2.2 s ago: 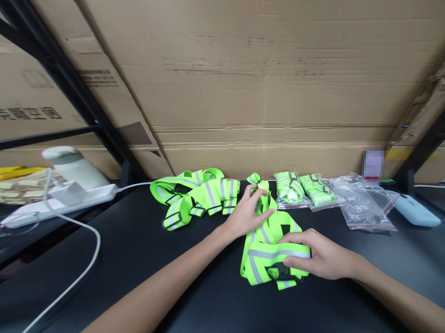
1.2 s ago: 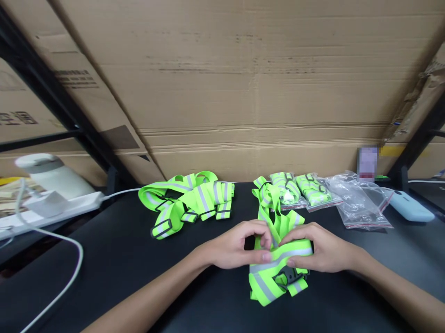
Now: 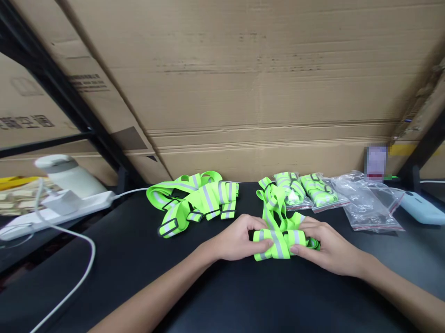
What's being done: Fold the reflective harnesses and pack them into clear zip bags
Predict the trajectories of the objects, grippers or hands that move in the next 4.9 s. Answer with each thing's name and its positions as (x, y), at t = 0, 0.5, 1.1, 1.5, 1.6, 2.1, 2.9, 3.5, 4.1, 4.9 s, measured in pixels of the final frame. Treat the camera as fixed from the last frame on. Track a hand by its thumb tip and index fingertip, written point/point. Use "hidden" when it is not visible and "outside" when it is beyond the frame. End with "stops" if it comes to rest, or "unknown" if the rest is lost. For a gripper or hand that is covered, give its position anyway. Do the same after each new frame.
neon green reflective harness: (280, 235) (282, 236) (282, 235) (280, 230) (280, 230) (285, 244) (283, 241) (285, 237) (284, 235) (280, 239)
left hand: (274, 245)/(263, 252) (274, 230)/(276, 225) (267, 257)/(275, 233) (265, 244)/(271, 238) (268, 239)/(272, 239) (275, 228)/(268, 233) (268, 271)/(271, 232) (274, 234)/(266, 238) (274, 224)/(280, 219) (275, 255)/(279, 224)
right hand: (292, 251)/(292, 248) (294, 233)/(291, 227) (295, 258)/(287, 228) (294, 246)/(286, 230) (293, 242)/(287, 233) (294, 233)/(294, 229) (303, 272)/(287, 233) (300, 231)/(297, 223) (299, 224)/(297, 225) (292, 261)/(284, 230)

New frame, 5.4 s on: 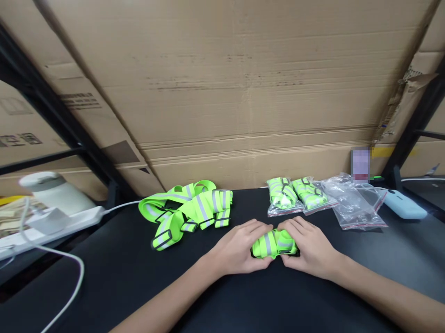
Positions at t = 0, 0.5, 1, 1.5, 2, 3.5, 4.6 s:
neon green reflective harness: (274, 243) (280, 241) (289, 226) (344, 173) (372, 169) (293, 225) (298, 210)
clear zip bag: (354, 204) (354, 204) (354, 204) (354, 204) (331, 178) (256, 204) (258, 206)
left hand: (272, 260)/(275, 230) (267, 252)/(274, 238) (277, 236)/(268, 207) (359, 251)/(354, 232) (318, 181)/(316, 171) (269, 228)/(268, 228) (267, 236)/(276, 230)
right hand: (287, 251)/(278, 233) (289, 250)/(282, 231) (293, 233)/(296, 224) (338, 178)/(350, 176) (355, 177)/(381, 170) (296, 232)/(297, 220) (300, 218)/(304, 209)

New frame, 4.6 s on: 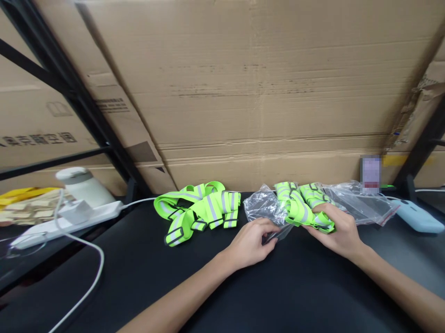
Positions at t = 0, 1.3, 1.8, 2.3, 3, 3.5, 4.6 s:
neon green reflective harness: (307, 215) (294, 230) (294, 230) (294, 233) (288, 243) (287, 244) (287, 231)
clear zip bag: (266, 209) (261, 203) (260, 200) (253, 211) (242, 232) (240, 244) (236, 230)
left hand: (275, 239)/(283, 234) (273, 232)/(287, 216) (280, 229)/(289, 227) (278, 245)/(289, 226) (289, 259)/(290, 217) (285, 258)/(285, 228) (273, 231)/(278, 206)
right hand: (308, 223)/(313, 214) (309, 230)/(299, 231) (307, 231)/(296, 231) (306, 232)/(296, 233) (292, 244)/(291, 248) (296, 243)/(285, 242) (300, 240)/(286, 232)

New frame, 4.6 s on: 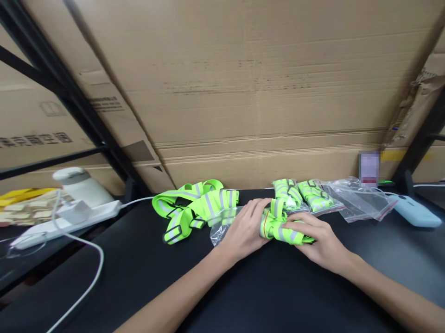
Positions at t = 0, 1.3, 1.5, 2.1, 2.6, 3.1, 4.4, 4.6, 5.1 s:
neon green reflective harness: (284, 228) (283, 236) (285, 239) (282, 237) (279, 240) (291, 225) (285, 235) (285, 241) (288, 229)
clear zip bag: (232, 228) (237, 229) (238, 230) (245, 226) (246, 230) (250, 218) (243, 224) (245, 227) (252, 226)
left hand: (270, 228)/(274, 203) (271, 230)/(271, 212) (275, 231)/(280, 219) (271, 222)/(275, 219) (269, 215)/(273, 215) (277, 227)/(284, 223) (272, 225)/(286, 213) (278, 231)/(293, 218) (286, 234)/(288, 210)
right hand: (296, 236)/(282, 228) (301, 238)/(279, 231) (300, 241)/(278, 233) (304, 234)/(280, 234) (293, 243)/(278, 242) (298, 231)/(288, 222) (299, 233)/(279, 227) (295, 234)/(276, 231) (291, 233)/(293, 216)

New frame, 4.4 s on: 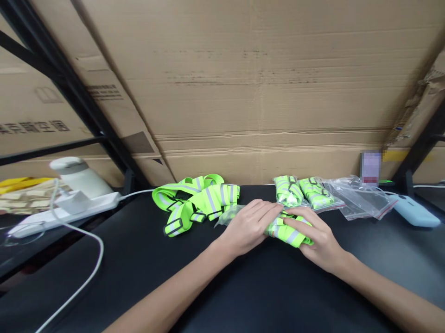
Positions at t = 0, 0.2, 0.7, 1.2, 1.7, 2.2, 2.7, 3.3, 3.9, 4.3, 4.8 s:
neon green reflective harness: (287, 230) (287, 237) (290, 224) (286, 232) (281, 227) (282, 237) (274, 232) (263, 226) (282, 202) (277, 205) (265, 200)
clear zip bag: (245, 218) (248, 221) (254, 221) (253, 223) (254, 220) (251, 224) (254, 223) (262, 227) (282, 206) (277, 211) (265, 204)
left hand: (274, 220)/(288, 208) (280, 226)/(295, 214) (287, 229)/(291, 206) (290, 236)/(292, 210) (285, 234)/(285, 207) (288, 236)/(296, 223) (290, 239)/(295, 220) (300, 253)/(313, 249) (301, 253)/(305, 242) (278, 225)/(275, 224) (257, 220)/(261, 218)
right hand: (300, 229)/(281, 222) (296, 230)/(278, 226) (293, 228)/(295, 212) (289, 232)/(287, 225) (300, 229)/(288, 216) (295, 228)/(290, 233) (293, 239)/(283, 234) (300, 244)/(283, 221) (306, 219)/(295, 208) (295, 224)/(289, 217) (278, 222)/(278, 220)

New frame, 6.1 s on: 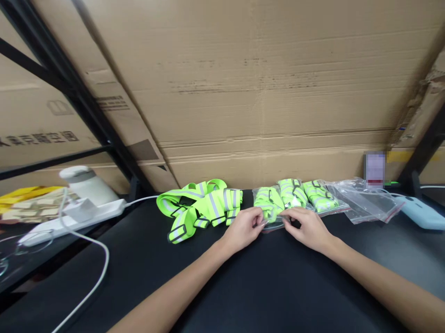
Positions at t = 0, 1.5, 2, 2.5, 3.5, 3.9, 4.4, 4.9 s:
left hand: (263, 221)/(257, 225) (257, 222)/(258, 227) (257, 216)/(258, 221) (262, 219)/(263, 220) (265, 220)/(269, 221) (270, 224)/(274, 223) (270, 224)/(274, 225) (273, 225)/(278, 225)
right hand: (286, 220)/(279, 217) (293, 214)/(289, 217) (295, 211)/(291, 214) (296, 211)/(291, 213) (292, 217)/(287, 217) (293, 218)/(289, 221) (290, 221)/(287, 222) (287, 223)/(284, 224)

